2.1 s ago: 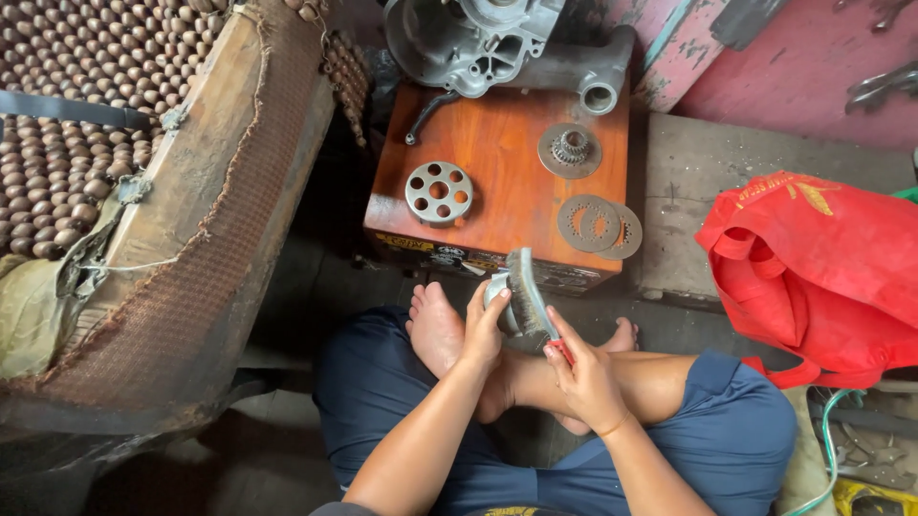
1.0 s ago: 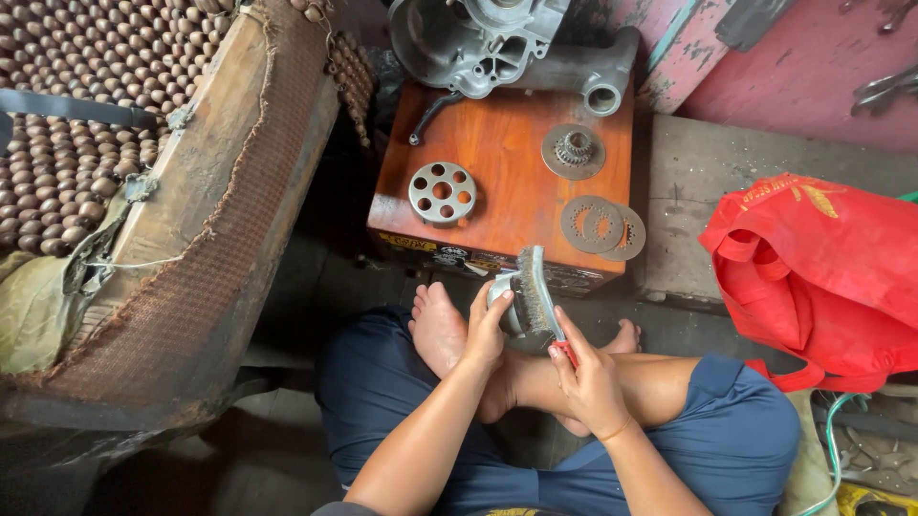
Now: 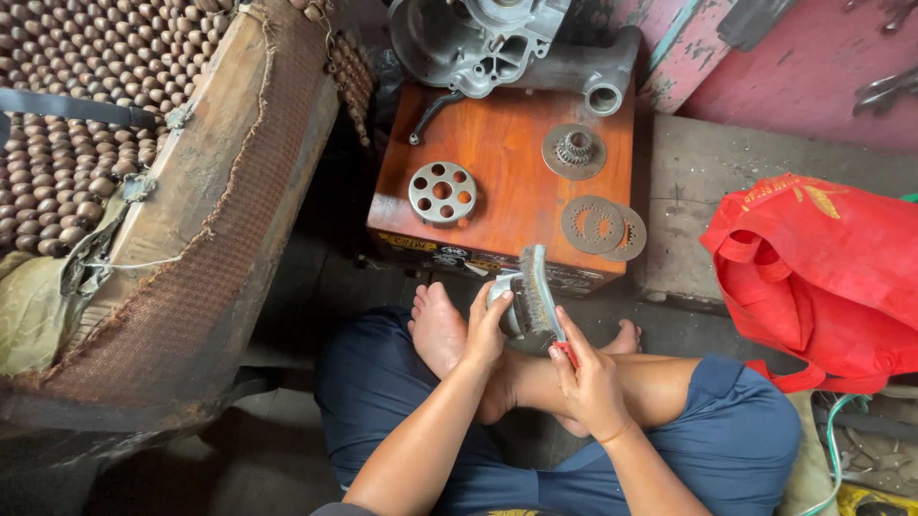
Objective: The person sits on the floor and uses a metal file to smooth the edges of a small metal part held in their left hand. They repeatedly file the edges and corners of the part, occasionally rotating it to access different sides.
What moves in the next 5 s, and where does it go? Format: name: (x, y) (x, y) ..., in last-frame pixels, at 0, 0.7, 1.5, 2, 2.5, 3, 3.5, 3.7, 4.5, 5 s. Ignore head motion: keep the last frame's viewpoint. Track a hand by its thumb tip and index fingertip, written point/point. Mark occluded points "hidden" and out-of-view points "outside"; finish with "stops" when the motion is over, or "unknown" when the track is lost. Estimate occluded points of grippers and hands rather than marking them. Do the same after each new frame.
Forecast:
wire brush with red handle: (545, 305) (546, 305) (541, 306) (542, 305) (538, 312) (528, 312) (530, 317) (536, 300) (530, 296) (525, 300)
left hand: (504, 298)/(510, 283) (506, 297)/(510, 282) (507, 297)/(511, 283) (509, 296)/(510, 283) (509, 296)/(507, 283) (500, 292)/(497, 280) (510, 292)/(499, 284) (533, 311)/(522, 297) (520, 308)/(517, 289) (518, 310)/(517, 290)
right hand: (555, 355)/(561, 311) (555, 354)/(561, 312) (553, 354)/(557, 313) (553, 351)/(558, 311) (553, 360)/(552, 319) (547, 360)/(541, 319) (548, 364)/(539, 324) (548, 346)/(543, 304) stops

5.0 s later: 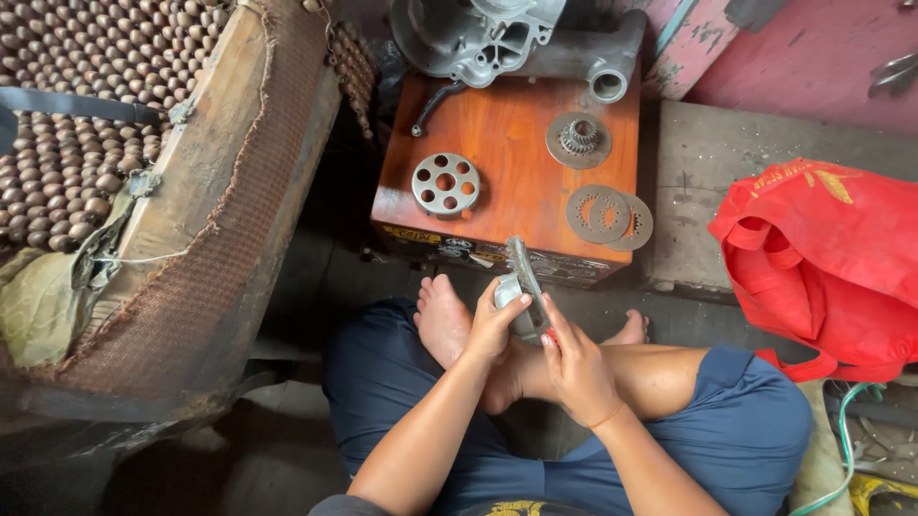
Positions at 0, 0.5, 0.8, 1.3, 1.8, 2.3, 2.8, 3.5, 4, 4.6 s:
left hand: (525, 302)/(523, 281) (533, 306)/(532, 287) (522, 296)/(519, 276) (527, 298)/(524, 279) (546, 303)/(535, 291) (525, 301)/(520, 284) (523, 301)/(517, 283) (519, 293)/(514, 275) (525, 287)/(510, 262) (521, 295)/(513, 262)

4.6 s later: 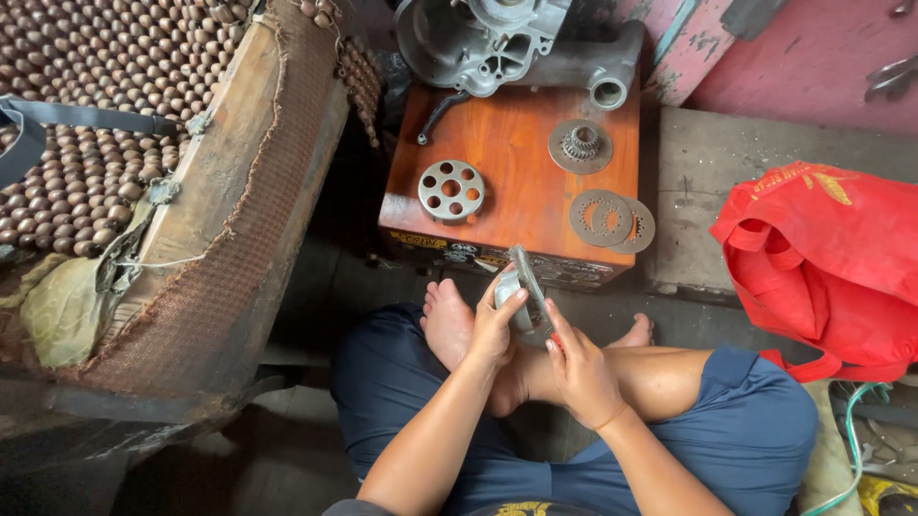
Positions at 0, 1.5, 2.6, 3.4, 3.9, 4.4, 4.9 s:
wire brush with red handle: (536, 295) (534, 299) (502, 280) (506, 280) (521, 279) (520, 294) (521, 296)
small round silver metal part: (514, 298) (509, 292) (479, 279) (484, 284) (501, 295) stops
left hand: (524, 296)/(515, 264) (520, 292)/(511, 274) (480, 281)/(479, 254) (492, 286)/(483, 262) (509, 297)/(508, 275) (501, 290)/(503, 274) (502, 290)/(500, 274)
right hand: (552, 348)/(549, 303) (553, 351)/(547, 307) (523, 328)/(517, 286) (524, 328)/(521, 287) (532, 330)/(536, 286) (535, 343)/(533, 300) (539, 346)/(535, 303)

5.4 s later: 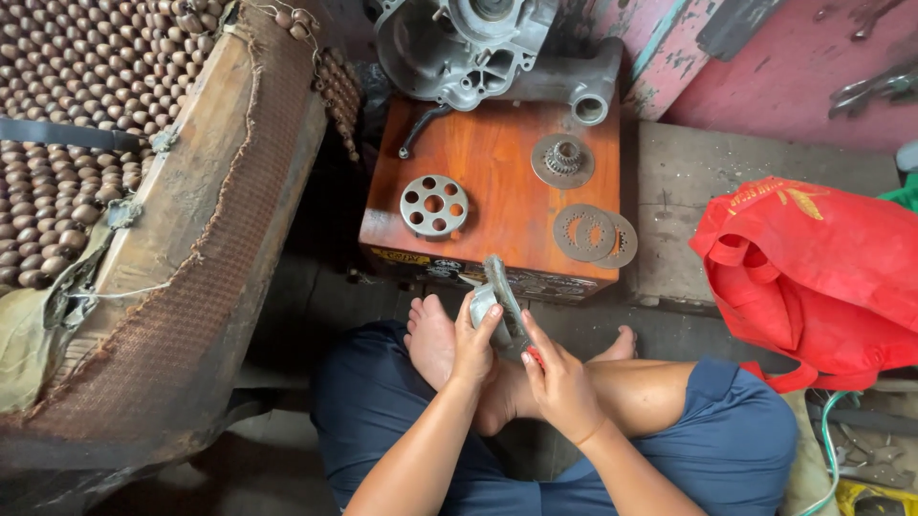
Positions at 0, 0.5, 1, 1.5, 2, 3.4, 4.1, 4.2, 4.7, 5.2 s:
wire brush with red handle: (512, 308) (516, 308) (520, 325) (517, 320) (520, 306) (523, 315) (518, 308) (518, 310) (521, 320) (521, 322)

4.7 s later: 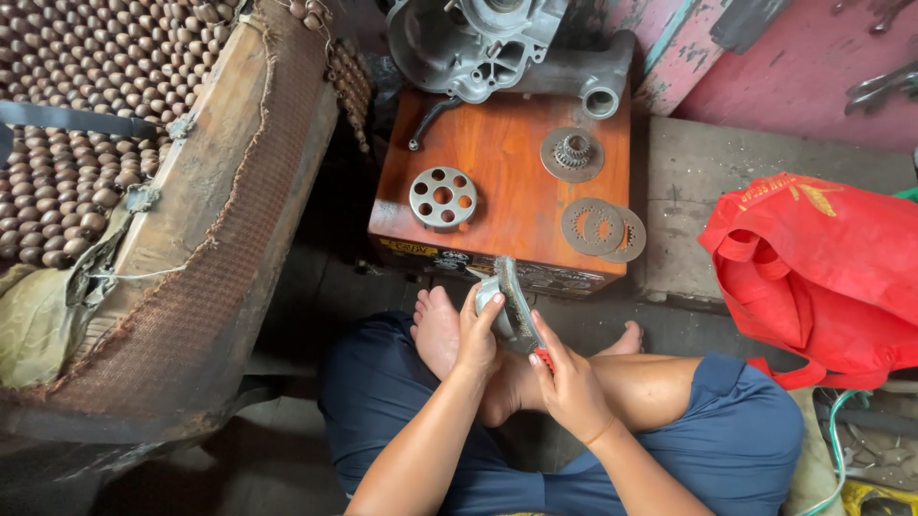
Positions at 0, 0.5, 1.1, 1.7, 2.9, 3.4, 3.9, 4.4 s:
wire brush with red handle: (522, 312) (522, 314) (519, 313) (518, 306) (521, 292) (521, 299) (527, 294) (544, 292)
small round silver metal part: (493, 304) (492, 302) (491, 303) (491, 303) (499, 308) (499, 304) (504, 307) (506, 317)
left hand: (497, 301)/(497, 283) (496, 298)/(494, 280) (498, 299)/(495, 282) (501, 299)/(495, 281) (510, 306)/(507, 287) (512, 303)/(503, 283) (519, 307)/(509, 286) (510, 302)/(513, 296)
right hand: (536, 361)/(535, 315) (537, 366)/(536, 320) (538, 364)/(534, 316) (536, 357)/(534, 311) (535, 343)/(537, 300) (538, 349)/(534, 305) (541, 346)/(539, 301) (557, 342)/(558, 303)

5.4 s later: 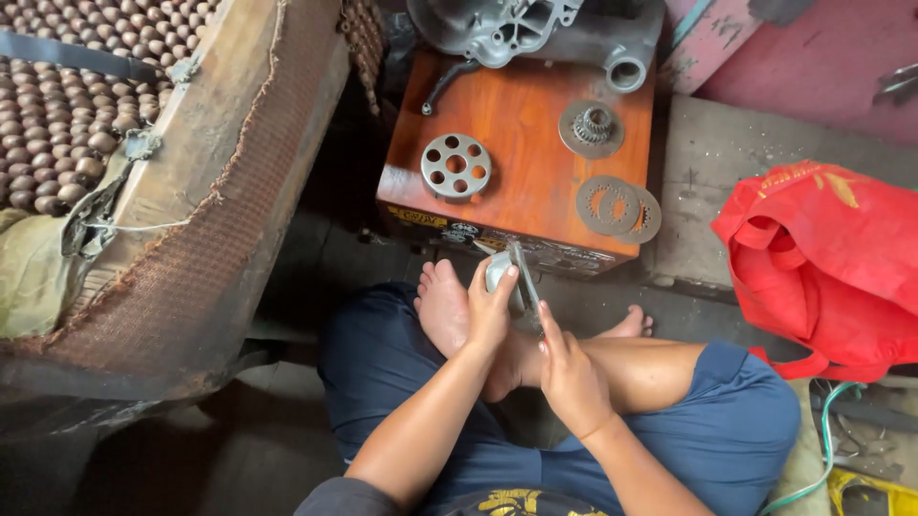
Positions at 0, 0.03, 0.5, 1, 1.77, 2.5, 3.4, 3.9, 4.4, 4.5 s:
left hand: (512, 274)/(503, 257) (514, 276)/(507, 261) (518, 287)/(514, 270) (541, 292)/(519, 268) (528, 299)/(516, 272) (539, 291)/(517, 269) (537, 274)/(515, 256) (539, 276)/(513, 257) (527, 287)/(525, 277) (520, 284)/(517, 269)
right hand: (544, 350)/(544, 305) (543, 345)/(544, 300) (540, 338)/(545, 293) (544, 330)/(541, 287) (545, 343)/(547, 297) (539, 334)/(535, 291) (554, 341)/(551, 292) (551, 350)/(547, 301) (545, 333)/(547, 285) (546, 345)/(545, 296)

